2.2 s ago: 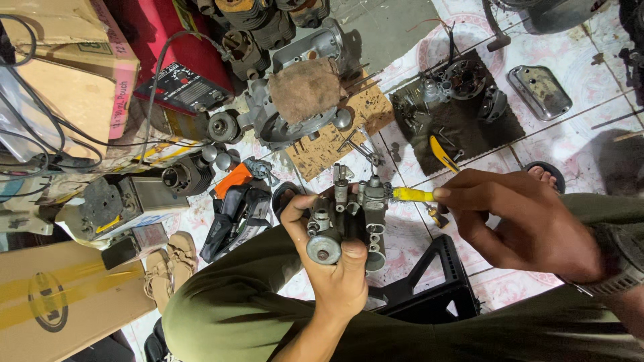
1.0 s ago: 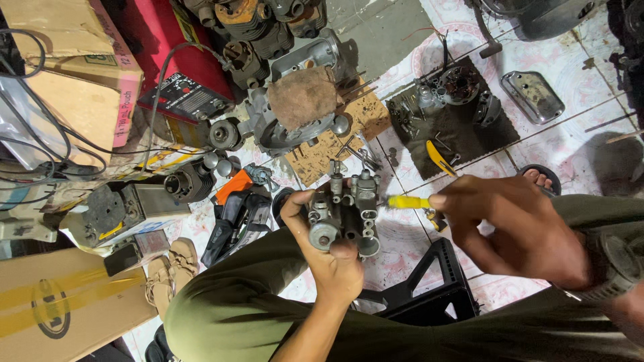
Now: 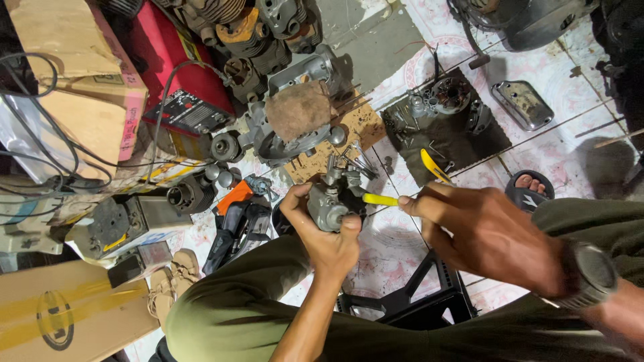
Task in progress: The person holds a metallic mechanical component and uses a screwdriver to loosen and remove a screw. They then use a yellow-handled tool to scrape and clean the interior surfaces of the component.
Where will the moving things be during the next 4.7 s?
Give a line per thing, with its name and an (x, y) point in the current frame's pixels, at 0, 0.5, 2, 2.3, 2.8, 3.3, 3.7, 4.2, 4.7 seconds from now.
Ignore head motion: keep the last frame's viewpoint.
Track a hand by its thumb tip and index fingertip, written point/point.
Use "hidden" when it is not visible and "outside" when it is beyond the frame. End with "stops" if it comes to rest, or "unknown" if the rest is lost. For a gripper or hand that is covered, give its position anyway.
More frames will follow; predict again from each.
metal carburetor body: (335, 200) (335, 205) (334, 184) (339, 189) (339, 185) (333, 187) (329, 189) stops
yellow-handled brush: (394, 201) (428, 181) (387, 198) (388, 197) (384, 191) (385, 207) stops
left hand: (350, 217)/(311, 193) (309, 245)/(310, 194) (295, 194)/(305, 172) (299, 190)/(323, 171) (294, 183)/(330, 163) (295, 200)/(317, 173) (288, 210)/(320, 171) (294, 217)/(297, 187) (297, 218)/(303, 188)
right hand: (427, 227)/(403, 208) (455, 209)/(435, 189) (405, 220)/(405, 219) (414, 214)/(406, 210) (418, 216)/(409, 216) (406, 231)/(403, 231) (395, 232)/(401, 237) (389, 232)/(396, 234) (389, 234)/(394, 242)

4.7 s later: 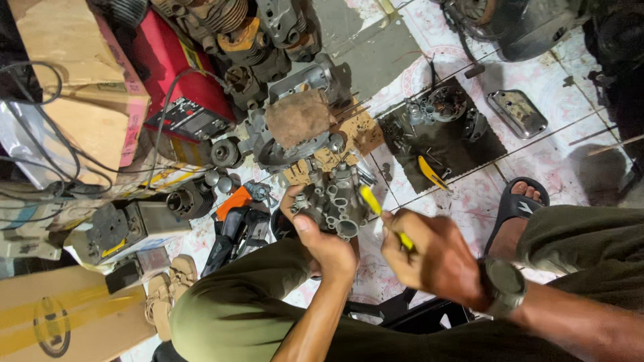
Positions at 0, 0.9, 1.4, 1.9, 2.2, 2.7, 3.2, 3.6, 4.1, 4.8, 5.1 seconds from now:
yellow-handled brush: (382, 214) (403, 197) (397, 205) (395, 213) (395, 213) (385, 222) (388, 220) (391, 210) (395, 206) (392, 215) (392, 208)
left hand: (299, 226)/(305, 196) (274, 204)/(332, 176) (311, 187)/(340, 182) (313, 190)/(328, 178) (309, 193)/(324, 181) (312, 197)/(320, 182) (311, 198)/(315, 181) (318, 203)/(304, 191) (320, 207)/(311, 194) (329, 190)/(317, 192) (339, 189)/(316, 192)
right hand: (389, 242)/(394, 250) (418, 217)/(409, 198) (409, 220)/(409, 218) (408, 224)/(410, 224) (404, 228)/(406, 225) (392, 236)/(390, 231) (398, 238)/(397, 229) (397, 221)/(394, 219) (402, 214)/(399, 214) (400, 220)/(394, 223) (402, 217)/(396, 218)

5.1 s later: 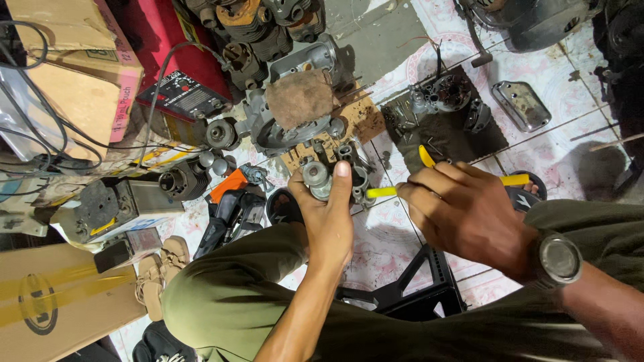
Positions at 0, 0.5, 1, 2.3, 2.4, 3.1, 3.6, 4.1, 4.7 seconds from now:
metal carburetor body: (340, 177) (352, 177) (361, 181) (356, 173) (358, 172) (364, 179) (365, 177) (367, 181) (364, 184)
yellow-handled brush: (401, 191) (412, 189) (414, 180) (403, 200) (404, 196) (437, 178) (433, 179) (426, 185) (437, 177)
left hand: (344, 170)/(319, 174) (337, 171)/(348, 169) (348, 170)/(346, 188) (348, 177)/(336, 165) (350, 176)/(337, 168) (343, 169)/(352, 164) (352, 174)/(350, 166) (355, 176)/(352, 169) (351, 180)/(347, 172)
right hand: (411, 201)/(404, 202) (419, 202)/(415, 200) (422, 188)/(422, 194) (409, 221)/(406, 212) (415, 218)/(404, 207) (436, 200)/(426, 189) (436, 196)/(417, 193) (430, 204)/(412, 197) (441, 193)/(422, 182)

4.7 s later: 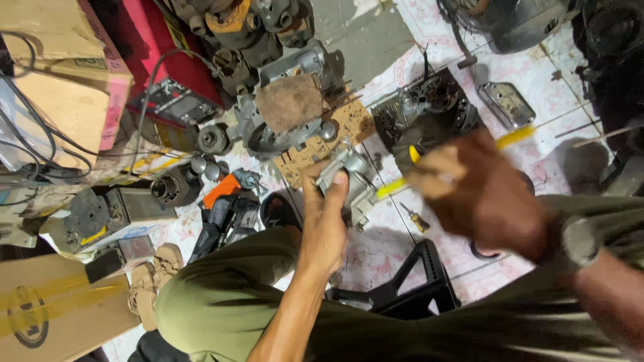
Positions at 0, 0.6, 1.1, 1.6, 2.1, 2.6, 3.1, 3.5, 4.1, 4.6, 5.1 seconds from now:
metal carburetor body: (352, 184) (350, 180) (353, 180) (352, 177) (333, 173) (332, 171) (329, 175) (328, 176) (332, 175) (334, 173) (357, 174)
yellow-handled brush: (423, 176) (421, 182) (412, 189) (413, 188) (397, 200) (386, 206) (396, 201) (387, 208) (395, 199) (397, 195) (413, 185)
left hand: (339, 181)/(336, 173) (330, 179)/(329, 167) (338, 183)/(336, 168) (334, 178)/(335, 165) (308, 177)/(310, 163) (303, 180)/(304, 163) (292, 189)/(290, 168) (304, 189)/(298, 167) (316, 190)/(306, 167) (312, 184)/(304, 162) (345, 182)/(336, 161)
right hand: (428, 191)/(409, 181) (417, 196)/(405, 193) (417, 205)/(395, 200) (411, 199)/(401, 197) (408, 218)/(408, 214) (395, 224)/(395, 227) (404, 218)/(407, 220) (397, 226)/(395, 224) (402, 214)/(407, 218) (402, 213)/(404, 213) (414, 198)/(402, 195)

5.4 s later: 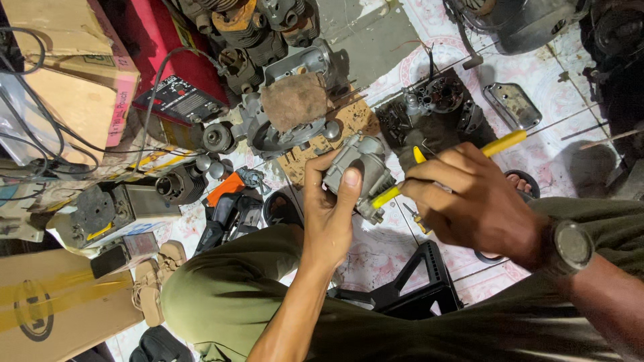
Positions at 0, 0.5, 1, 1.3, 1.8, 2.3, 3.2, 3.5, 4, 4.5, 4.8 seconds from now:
metal carburetor body: (362, 174) (362, 173) (359, 170) (366, 172) (366, 175) (364, 178) (361, 177) (361, 174) (358, 169) (381, 162) (392, 153)
yellow-handled brush: (417, 183) (422, 175) (419, 179) (420, 179) (418, 182) (417, 174) (423, 169) (424, 170) (432, 172) (436, 169) (444, 165)
left hand: (351, 178)/(344, 161) (349, 172)/(344, 162) (342, 169)/(336, 164) (355, 170)/(344, 166) (357, 174)/(346, 168) (347, 175)/(349, 157) (344, 185)/(337, 153) (344, 189)/(336, 154) (338, 190)/(326, 157) (363, 195)/(322, 168) (340, 186)/(349, 182)
right hand: (424, 197)/(403, 196) (418, 191)/(414, 187) (420, 191)/(407, 190) (425, 191)/(408, 189) (418, 195)/(408, 192) (421, 187)/(406, 176) (428, 181)/(413, 170) (429, 186)/(415, 173) (426, 187)/(419, 175) (399, 202)/(393, 162) (421, 180)/(434, 166)

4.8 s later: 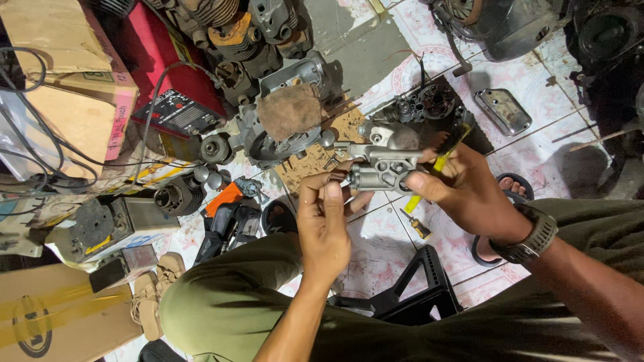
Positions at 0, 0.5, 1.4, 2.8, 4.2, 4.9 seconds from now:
metal carburetor body: (382, 159) (380, 160) (369, 174) (350, 182) stops
yellow-handled brush: (434, 169) (436, 168) (432, 167) (436, 175) (430, 187) (445, 144)
left hand: (333, 191)/(342, 187) (314, 182)/(327, 185) (339, 180)/(360, 172) (317, 182)/(332, 158) (318, 185)/(336, 165) (314, 182)/(341, 172)
right hand: (413, 184)/(424, 170) (422, 185)/(425, 179) (401, 197)/(391, 169) (430, 193)/(422, 184) (432, 194)/(410, 202) (447, 155)/(439, 148)

